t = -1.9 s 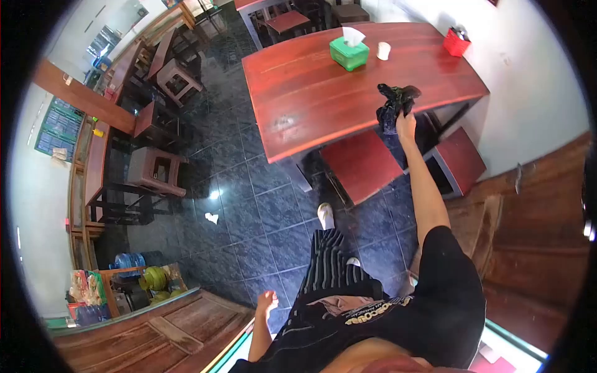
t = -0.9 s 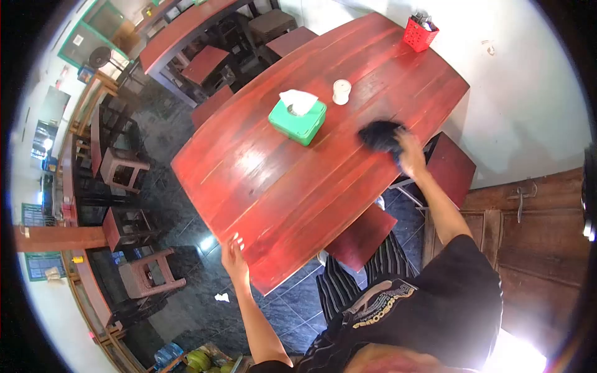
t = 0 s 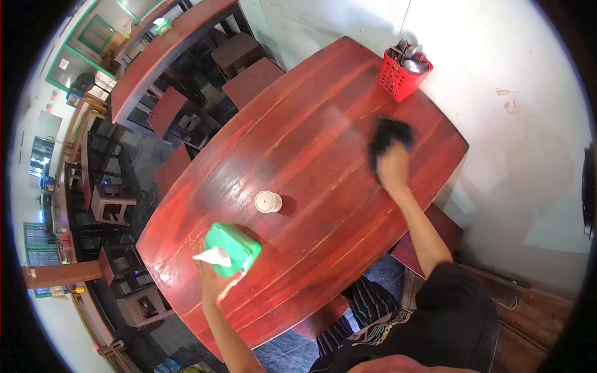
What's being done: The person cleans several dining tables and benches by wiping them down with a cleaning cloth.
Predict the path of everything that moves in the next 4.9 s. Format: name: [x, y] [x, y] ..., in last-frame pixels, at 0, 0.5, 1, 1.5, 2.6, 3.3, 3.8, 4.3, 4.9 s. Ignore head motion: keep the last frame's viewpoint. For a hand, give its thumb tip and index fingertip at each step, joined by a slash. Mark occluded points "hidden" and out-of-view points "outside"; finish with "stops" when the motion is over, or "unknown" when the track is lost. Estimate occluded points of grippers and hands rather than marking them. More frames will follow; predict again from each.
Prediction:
black cleaning cloth: [390, 138] [308, 68] [446, 135] [320, 122] [376, 214] [176, 315] [147, 265] [133, 239] [132, 175]
green tissue box: [231, 250] [332, 229] [403, 116] [416, 121] stops
white toothpick holder: [269, 201] [269, 201] [269, 201] hidden [331, 131] [337, 166] stops
left hand: [243, 277]/[209, 247] [354, 250]/[316, 216] [419, 136]/[392, 98] [293, 192]/[269, 177] [344, 172]/[340, 149] outside [175, 361]/[166, 354] [169, 350]/[170, 347] [96, 215]/[97, 214]
right hand: [382, 155]/[390, 139] [321, 75]/[321, 65] [443, 157]/[452, 145] [330, 130]/[330, 111] [373, 240]/[377, 223] [192, 327]/[181, 318] [155, 273]/[148, 262] [134, 238]/[135, 229] [127, 173]/[137, 177]

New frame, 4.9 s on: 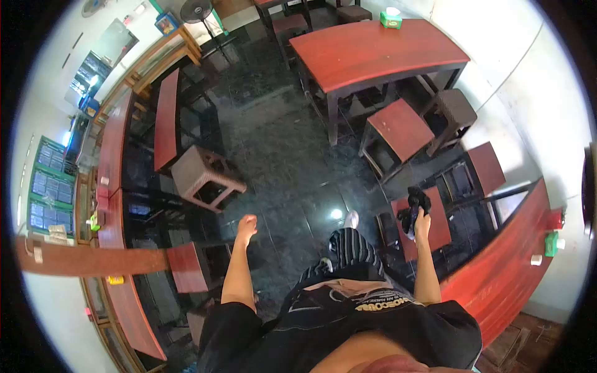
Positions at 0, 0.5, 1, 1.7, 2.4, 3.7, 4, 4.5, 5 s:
black cleaning cloth: [414, 208] [405, 57] [309, 51] [293, 52] [395, 38] [408, 42] [385, 17] [353, 27] [316, 60]
green tissue box: [391, 20] [391, 20] [391, 20] [391, 20] [391, 20] [434, 27] stops
left hand: [254, 218]/[256, 218] [280, 192]/[280, 195] [286, 117]/[288, 122] [310, 82]/[316, 94] [367, 18]/[360, 8] [431, 26]/[427, 15] [373, 17]/[370, 12] [293, 84]/[288, 80] [277, 100]/[272, 96]
right hand: [420, 207]/[418, 213] [406, 57]/[410, 59] [312, 53]/[305, 47] [300, 56]/[294, 52] [401, 44]/[398, 38] [406, 43]/[404, 41] [380, 19]/[383, 18] [363, 32]/[359, 30] [323, 65]/[317, 59]

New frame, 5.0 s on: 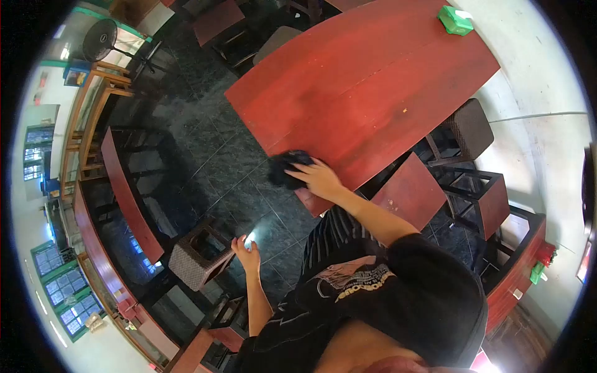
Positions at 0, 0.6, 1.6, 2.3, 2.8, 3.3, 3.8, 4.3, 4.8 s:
black cleaning cloth: [288, 169] [279, 113] [222, 50] [224, 31] [222, 3] outside outside [158, 6] outside
red-topped wooden stool: [219, 22] [219, 22] [219, 22] [219, 14] outside stops
lime green plastic container: outside outside outside outside outside outside outside [138, 10] outside
left hand: [255, 243]/[245, 236] [240, 185]/[234, 175] [176, 74]/[178, 78] [201, 20]/[204, 29] [202, 4]/[205, 14] outside outside [140, 1]/[137, 1] outside
right hand: [303, 179]/[290, 169] [294, 136]/[282, 115] [219, 36]/[233, 42] [221, 19]/[235, 28] outside/[230, 1] outside outside [162, 4]/[157, 6] outside

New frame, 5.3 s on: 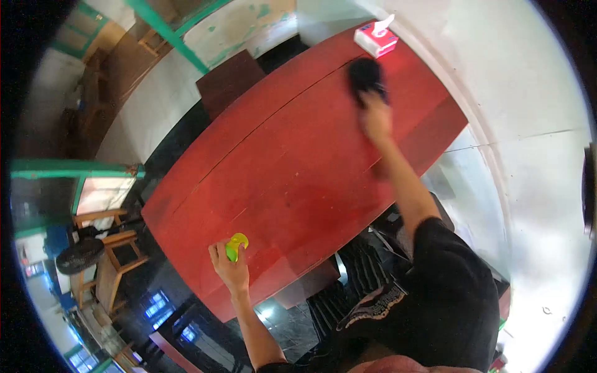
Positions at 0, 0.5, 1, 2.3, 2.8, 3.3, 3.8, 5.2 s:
black cleaning cloth: [367, 80] [413, 80] hidden [370, 141] [267, 112] [156, 202] [257, 214] [225, 343]
lime green plastic container: [236, 246] [357, 114] [425, 78] [423, 91] [423, 91] [423, 91] [423, 91] hidden
left hand: [241, 246]/[230, 241] [368, 113]/[367, 98] [437, 92]/[438, 71] [274, 284]/[282, 280] [232, 315]/[231, 320] [221, 310]/[217, 316] [234, 342]/[227, 341] outside
right hand: [368, 107]/[364, 93] [420, 97]/[419, 85] [438, 163]/[426, 164] [357, 167]/[364, 149] [290, 128]/[289, 123] [161, 213]/[152, 206] [266, 231]/[261, 222] [219, 342]/[217, 336]

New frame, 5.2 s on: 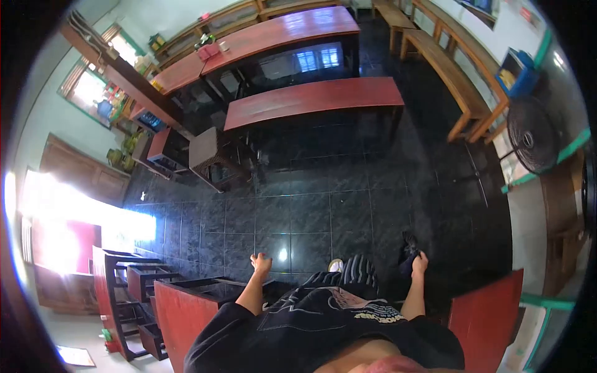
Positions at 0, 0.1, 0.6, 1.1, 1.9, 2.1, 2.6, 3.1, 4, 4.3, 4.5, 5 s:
black cleaning cloth: [409, 253] [404, 256] [374, 159] [311, 92] [313, 86] [313, 87] [307, 84] [253, 83] [280, 58] [274, 58] [272, 59] [207, 53]
long red wooden bench: [315, 99] [315, 99] [315, 99] [292, 109] [290, 116] [290, 116] [291, 115] [299, 113] stops
brown woven plastic stool: [213, 155] [213, 155] [213, 155] [213, 155] [213, 155] [213, 155] [208, 155] [197, 131] [196, 115] stops
long red wooden table: [285, 34] [285, 34] [285, 34] [285, 34] [285, 34] [285, 34] [285, 34] [285, 34] [278, 55] [281, 58] [285, 62] [298, 73]
left hand: [272, 259]/[264, 254] [272, 253]/[265, 249] [270, 178]/[264, 178] [254, 127]/[256, 133] [249, 116]/[255, 120] [248, 115]/[252, 118] [203, 156]/[212, 168] [197, 132]/[196, 145] [221, 73]/[228, 70] [220, 74]/[227, 71] [219, 75]/[225, 72] [209, 82]/[217, 80]
right hand: [419, 254]/[420, 251] [409, 251]/[411, 250] [376, 143]/[381, 147] [311, 84]/[314, 80] [308, 80]/[314, 79] [309, 82]/[314, 80] [305, 80]/[308, 77] [251, 82]/[255, 82] [284, 42]/[287, 50] [279, 43]/[280, 50] [277, 44]/[278, 52] [199, 59]/[200, 57]

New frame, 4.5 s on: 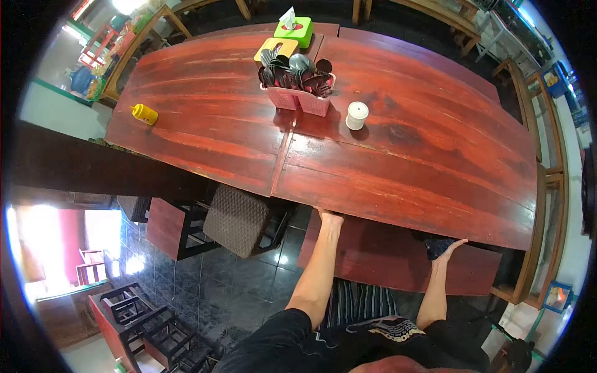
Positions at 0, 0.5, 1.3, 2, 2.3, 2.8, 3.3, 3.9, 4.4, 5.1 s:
black cleaning cloth: [437, 247] [319, 170] [425, 145] [443, 103] [484, 141] [533, 200] [527, 216] [403, 104] [551, 168] [524, 246]
long red wooden table: [410, 145] [412, 162] stops
white toothpick holder: [356, 116] [356, 116] [356, 113] [243, 132] [247, 136] stops
left hand: [314, 191]/[328, 181] [289, 211]/[307, 204] [371, 118]/[356, 98] [257, 127]/[231, 120] [340, 153]/[319, 139] [403, 179]/[396, 163] [401, 180]/[394, 165] [395, 180]/[386, 164] [400, 178]/[390, 162] [400, 180]/[392, 162]
right hand: [466, 238]/[450, 221] [288, 190]/[290, 178] [428, 162]/[427, 151] [446, 116]/[445, 107] [472, 128]/[472, 120] [534, 197]/[534, 192] [526, 231]/[524, 228] [411, 116]/[407, 114] [546, 159]/[545, 158] [526, 238]/[530, 235]

